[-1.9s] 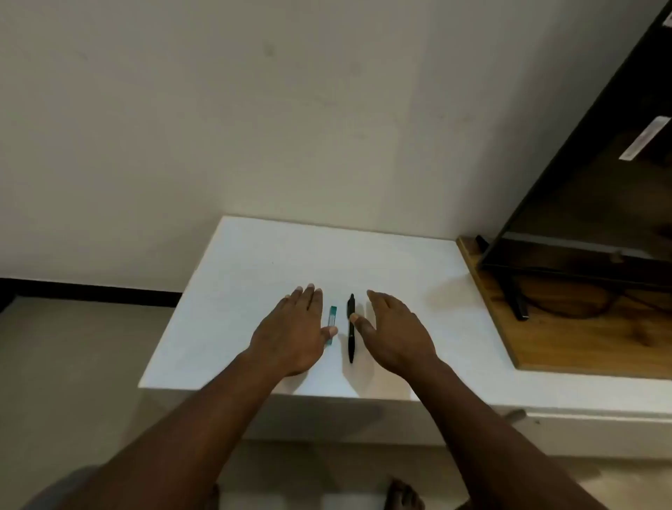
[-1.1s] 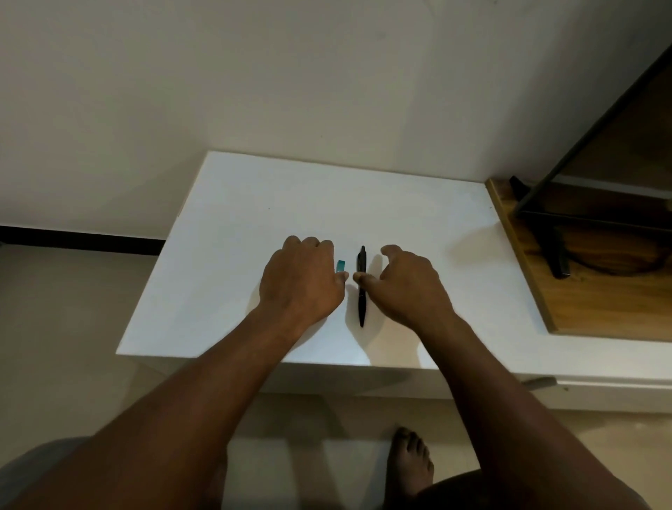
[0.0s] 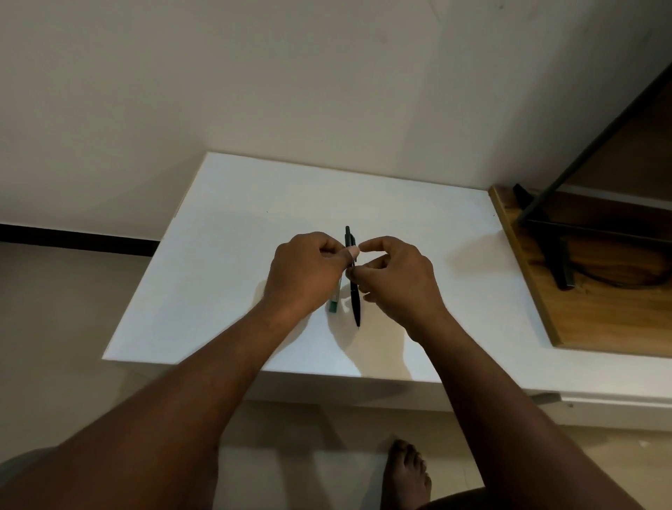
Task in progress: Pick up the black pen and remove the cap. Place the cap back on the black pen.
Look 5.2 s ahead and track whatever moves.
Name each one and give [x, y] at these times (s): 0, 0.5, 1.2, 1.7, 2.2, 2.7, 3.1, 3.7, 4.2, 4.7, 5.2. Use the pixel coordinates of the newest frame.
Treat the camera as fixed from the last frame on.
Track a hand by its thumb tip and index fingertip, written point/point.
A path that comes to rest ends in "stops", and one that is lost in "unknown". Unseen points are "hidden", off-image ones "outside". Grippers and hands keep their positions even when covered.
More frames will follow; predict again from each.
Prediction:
black mechanical pencil: [353, 279] [342, 279] [340, 275] [341, 279] [336, 284] [332, 282] [334, 284] [337, 286] [337, 290] stops
small black pencil cap: [348, 229] [365, 230] [378, 243] [378, 245] [402, 234] [403, 268] [405, 267] hidden hidden hidden hidden
tiny gray pencil eraser: hidden hidden hidden hidden [373, 248] [364, 247] [367, 247] hidden hidden hidden [381, 273]
left hand: [352, 244]/[346, 255] [363, 246]/[360, 256] [367, 255]/[364, 260] [368, 257]/[365, 263] [364, 260]/[359, 268] [357, 259]/[352, 268] [360, 260]/[353, 270] [364, 261]/[360, 266] [367, 263]/[361, 271] [361, 263]/[348, 273] [360, 265]/[347, 276]
right hand: [352, 270]/[361, 247] [381, 230]/[375, 235] [387, 232]/[385, 240] [379, 238]/[379, 250] [410, 228]/[405, 237] [412, 260]/[407, 264] [411, 253]/[413, 264] [368, 244]/[369, 260] [399, 233]/[398, 245] [397, 271]/[392, 267] [398, 273]/[397, 267]

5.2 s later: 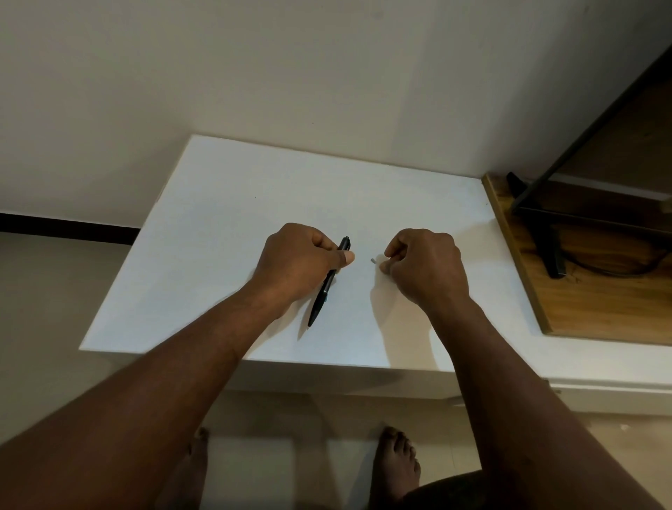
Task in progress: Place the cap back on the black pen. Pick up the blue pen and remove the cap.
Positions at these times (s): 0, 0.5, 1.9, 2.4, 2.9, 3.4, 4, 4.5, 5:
black mechanical pencil: [328, 282] [336, 281] [367, 284] [372, 288] stops
translucent teal lead case: [331, 286] [331, 286] [331, 286] [338, 271] [342, 267] [354, 259] [355, 239] [355, 241] [351, 244]
small teal case cap: hidden hidden [331, 256] [332, 258] [337, 252] [353, 233] [365, 225] [358, 230] [383, 216]
left hand: [351, 252]/[338, 263] [352, 247]/[339, 258] [343, 262]/[316, 248] [334, 266]/[312, 269] [330, 263]/[314, 271] [338, 250]/[336, 253] [334, 242]/[336, 244] [339, 236]/[341, 243] [338, 238]/[339, 244]
right hand: [390, 261]/[389, 255] [359, 255]/[362, 253] [350, 271]/[373, 279] [356, 247]/[374, 264] [354, 244]/[361, 257] [363, 235]/[357, 236] [374, 218]/[367, 223] [364, 223]/[358, 229] [391, 212]/[380, 218]

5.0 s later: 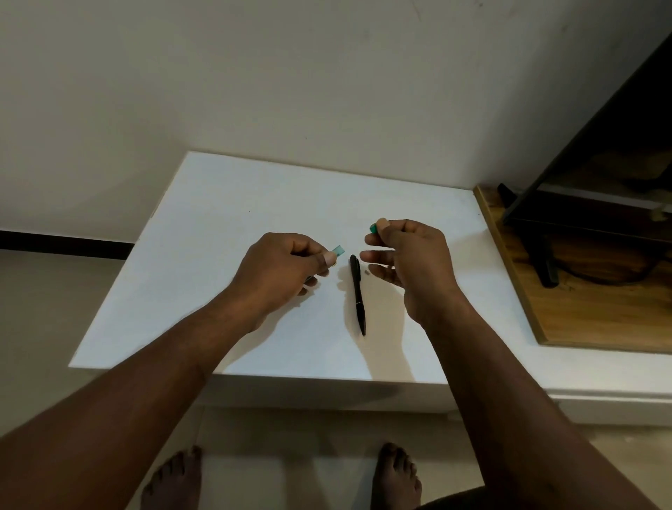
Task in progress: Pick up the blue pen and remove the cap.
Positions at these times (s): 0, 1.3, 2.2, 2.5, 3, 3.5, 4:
translucent teal lead case: [330, 257] [328, 255] [320, 252] [320, 251] [324, 256] [317, 247] [319, 248]
left hand: [330, 250]/[331, 256] [333, 254]/[329, 251] [328, 259]/[332, 237] [324, 256]/[333, 242] [325, 259]/[335, 244] [323, 250]/[329, 235] [325, 252]/[332, 238]
right hand: [382, 224]/[371, 230] [359, 243]/[339, 255] [355, 250]/[333, 258] [356, 250]/[333, 259] [355, 250]/[336, 259] [360, 247]/[340, 247] [349, 246]/[343, 249]

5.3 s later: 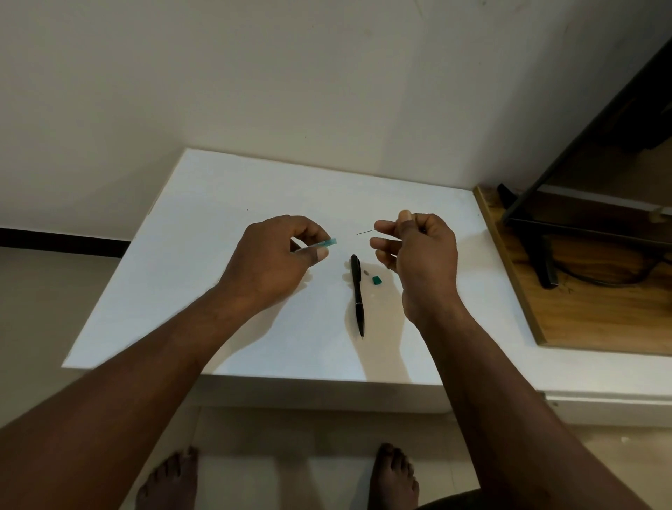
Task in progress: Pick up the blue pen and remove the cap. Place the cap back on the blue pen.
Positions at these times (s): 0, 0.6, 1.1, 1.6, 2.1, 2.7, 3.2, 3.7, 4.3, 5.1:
translucent teal lead case: [319, 245] [328, 250] [333, 257] [334, 256] [335, 256] [335, 255] [333, 252] [332, 254] [329, 255] [312, 254]
small teal case cap: [377, 280] [377, 280] [377, 280] hidden hidden [347, 251] [345, 250] [344, 253] [342, 253] [319, 245]
left hand: [321, 247]/[325, 244] [326, 249]/[332, 248] [331, 255]/[336, 255] [330, 255]/[336, 256] [331, 255]/[337, 255] [331, 253]/[338, 255] [326, 250]/[335, 252] [325, 251]/[336, 253] [330, 253]/[335, 248] [314, 256]/[304, 262]
right hand: [412, 214]/[397, 221] [400, 233]/[389, 226] [385, 261]/[372, 259] [369, 274]/[387, 278] [369, 247]/[380, 262] [352, 244]/[356, 255] [353, 250]/[353, 238] [351, 249]/[350, 244] [349, 253]/[350, 242] [361, 259]/[357, 265]

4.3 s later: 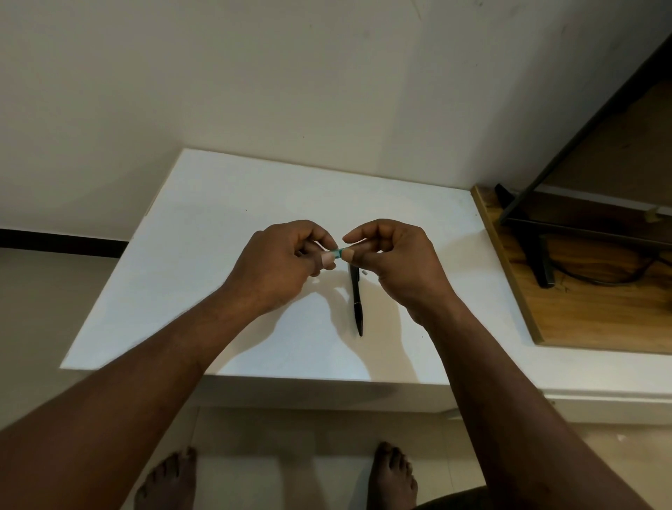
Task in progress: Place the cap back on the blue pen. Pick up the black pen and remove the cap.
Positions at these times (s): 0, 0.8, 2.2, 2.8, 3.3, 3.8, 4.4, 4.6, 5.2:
black mechanical pencil: [356, 295] [356, 295] [356, 295] [355, 298] [380, 264] [353, 254] stops
translucent teal lead case: [328, 256] [311, 254] hidden [291, 275] hidden hidden hidden hidden hidden
small teal case cap: [340, 253] [317, 245] hidden [295, 258] hidden hidden hidden hidden hidden
thin pencil lead: hidden hidden hidden hidden [417, 235] [402, 217] stops
left hand: [329, 253]/[333, 248] [313, 256]/[302, 262] [364, 279]/[333, 286] [362, 281]/[344, 290] [384, 256]/[372, 263] [353, 249]/[347, 255] stops
right hand: [347, 253]/[349, 242] [360, 259]/[355, 265] [413, 242]/[411, 218] [416, 223]/[416, 230] [420, 215]/[428, 222] [417, 200]/[412, 205] [423, 197]/[414, 203] [424, 197]/[413, 204] [418, 200]/[407, 207]

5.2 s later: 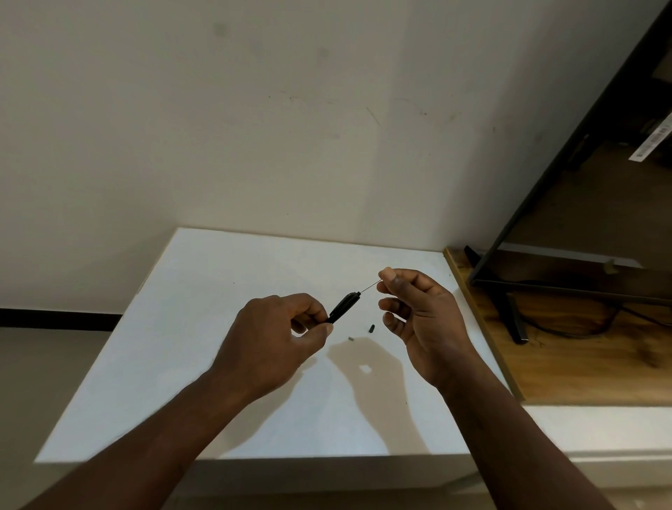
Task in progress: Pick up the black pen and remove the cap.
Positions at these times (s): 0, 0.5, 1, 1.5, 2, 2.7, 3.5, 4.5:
black mechanical pencil: [326, 328] [327, 327] [332, 328] [340, 330] [341, 325] [350, 321] [346, 326] [323, 331]
left hand: [328, 324]/[322, 323] [330, 324]/[324, 321] [334, 324]/[332, 322] [336, 323]/[340, 325] [333, 319]/[342, 321] [330, 319]/[341, 315] [343, 328]/[340, 322] [323, 327]/[324, 331]
right hand: [385, 275]/[378, 279] [372, 283]/[370, 285] [364, 292]/[363, 292] [363, 293]/[362, 289] [357, 302]/[358, 285] [361, 293]/[363, 270] [358, 296]/[358, 279] [380, 296]/[380, 305]

